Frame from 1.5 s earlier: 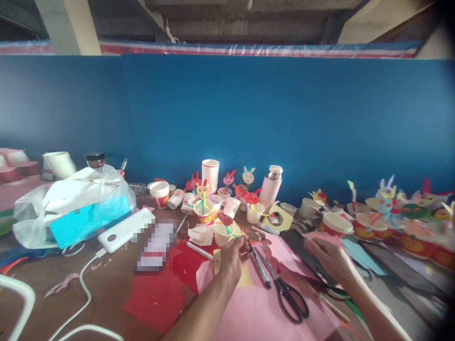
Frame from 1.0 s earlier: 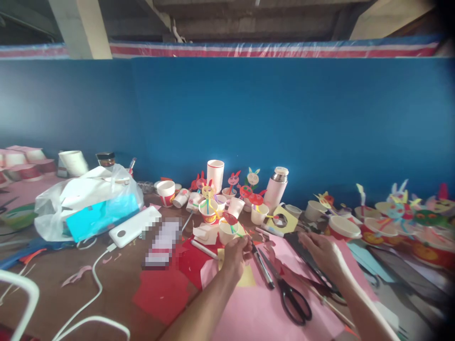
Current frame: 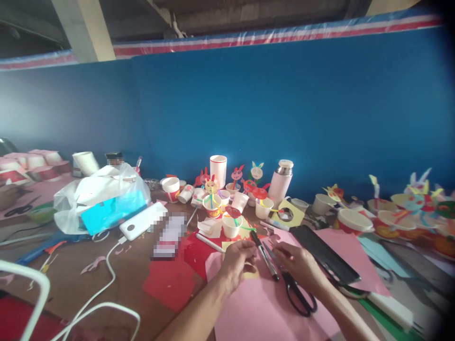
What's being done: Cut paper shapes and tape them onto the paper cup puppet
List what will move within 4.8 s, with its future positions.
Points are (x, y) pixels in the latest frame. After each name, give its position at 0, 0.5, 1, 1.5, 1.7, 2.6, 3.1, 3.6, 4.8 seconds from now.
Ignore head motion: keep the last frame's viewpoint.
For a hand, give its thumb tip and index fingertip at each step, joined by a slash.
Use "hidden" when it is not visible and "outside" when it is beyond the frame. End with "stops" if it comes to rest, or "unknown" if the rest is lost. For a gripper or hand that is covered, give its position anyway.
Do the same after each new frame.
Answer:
small purple paper strip: hidden (246, 253) (238, 247) (243, 246) (246, 245) (243, 248) stops
left hand: (257, 250)/(256, 246) (244, 244)/(246, 240) (229, 236)/(229, 237) (239, 243)/(240, 245) (242, 244)/(245, 250) (238, 244)/(233, 263) (242, 254)/(238, 268) (244, 250)/(238, 267) (242, 249)/(238, 264)
right hand: (275, 248)/(280, 261) (255, 249)/(257, 259) (249, 261)/(248, 267) (278, 240)/(284, 254) (313, 236)/(314, 246) (291, 234)/(297, 244) (297, 234)/(305, 248) (307, 242)/(310, 241) (297, 244)/(287, 235)

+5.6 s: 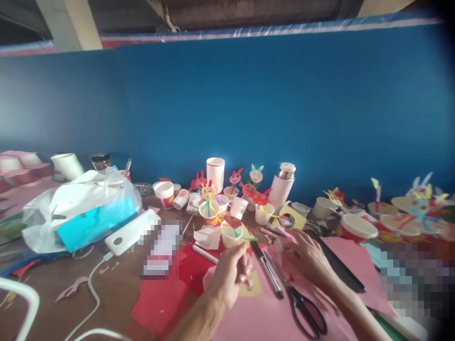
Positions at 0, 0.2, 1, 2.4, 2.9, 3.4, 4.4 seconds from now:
small roll of clear tape: hidden (277, 243) (270, 272) (272, 284) (270, 286) (270, 275) (274, 281)
left hand: (245, 243)/(243, 264) (244, 242)/(251, 256) (266, 274)/(263, 273) (263, 281)/(267, 287) (258, 287)/(268, 289) (273, 282)/(271, 281) (274, 281)/(273, 284)
right hand: (287, 249)/(282, 249) (286, 253)/(278, 252) (280, 280)/(267, 272) (278, 288)/(270, 281) (277, 288)/(270, 283) (276, 282)/(272, 265) (282, 279)/(272, 267)

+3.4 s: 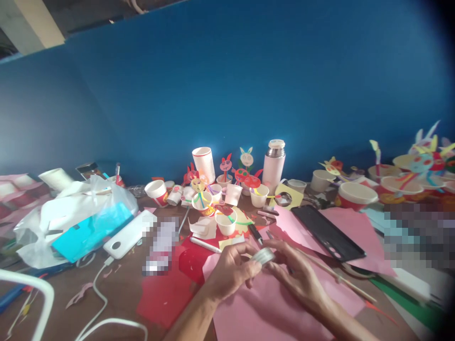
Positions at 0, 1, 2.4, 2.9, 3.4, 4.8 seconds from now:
small roll of clear tape: (262, 258) (266, 263) (269, 259) (266, 258) (264, 270) (271, 260)
left hand: (263, 265)/(263, 263) (264, 264)/(265, 266) (269, 273)/(270, 262) (261, 274)/(267, 262) (254, 274)/(257, 273) (264, 272)/(272, 266)
right hand: (270, 263)/(265, 247) (274, 260)/(265, 249) (278, 261)/(269, 245) (278, 263)/(266, 243) (269, 275)/(267, 263) (278, 261)/(270, 249)

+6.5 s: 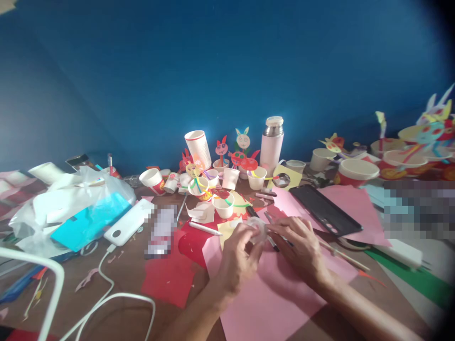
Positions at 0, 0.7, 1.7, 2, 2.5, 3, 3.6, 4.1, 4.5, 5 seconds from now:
small roll of clear tape: (256, 231) (256, 231) (255, 232) (256, 232) (256, 232) (255, 231) (256, 231) (255, 237) (260, 246) (269, 263)
left hand: (262, 243)/(263, 235) (262, 242)/(261, 235) (261, 243)/(262, 236) (261, 240)/(261, 237) (262, 241)/(261, 237) (262, 242)/(262, 236) (263, 241)/(260, 238) (264, 242)/(258, 229) (272, 249)/(270, 240) (270, 252)/(268, 249)
right hand: (274, 231)/(267, 228) (276, 230)/(269, 227) (273, 232)/(268, 233) (275, 229)/(267, 224) (276, 227)/(273, 229) (271, 231)/(267, 230) (273, 235)/(270, 238) (272, 231)/(270, 238) (274, 226)/(274, 235) (275, 228)/(276, 239)

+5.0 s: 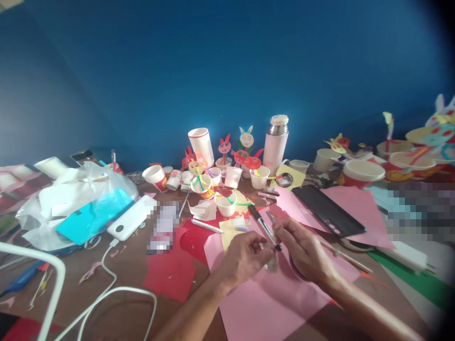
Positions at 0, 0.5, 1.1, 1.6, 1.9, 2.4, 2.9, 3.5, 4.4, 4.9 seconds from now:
black-handled scissors: hidden hidden hidden (291, 248) (291, 248) (291, 248) (288, 241) (301, 234) (292, 262) (287, 258)
small roll of clear tape: (270, 261) (269, 267) (289, 286) (258, 224) (269, 238) (267, 246) (257, 249) (266, 245) (250, 212) (256, 211)
left hand: (272, 251)/(270, 248) (273, 258)/(270, 255) (270, 260)/(274, 267) (252, 226)/(253, 231) (256, 235)/(260, 243) (258, 235)/(263, 247) (253, 234)/(258, 244) (253, 228)/(253, 238) (237, 213)/(239, 217) (238, 215)/(240, 216)
right hand: (278, 227)/(278, 238) (273, 237)/(271, 245) (270, 241)/(262, 243) (316, 247)/(312, 242) (311, 253)/(298, 241) (307, 258)/(292, 232) (300, 245)/(296, 238) (308, 234)/(300, 232) (310, 282)/(288, 273) (304, 280)/(287, 273)

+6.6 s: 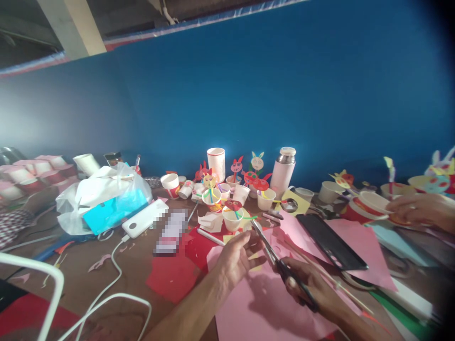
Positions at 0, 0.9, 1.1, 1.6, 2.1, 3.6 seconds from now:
black-handled scissors: (279, 265) (309, 245) (308, 245) (305, 245) (305, 245) (293, 257)
left hand: (249, 233)/(253, 233) (274, 254)/(284, 255) (277, 256)/(288, 258) (282, 262)/(288, 258) (281, 270)/(285, 269) (253, 237)/(252, 240)
right hand: (280, 276)/(276, 275) (288, 256)/(290, 244) (288, 257)/(291, 246) (286, 260)/(293, 246) (289, 261)/(294, 245) (292, 273)/(285, 249)

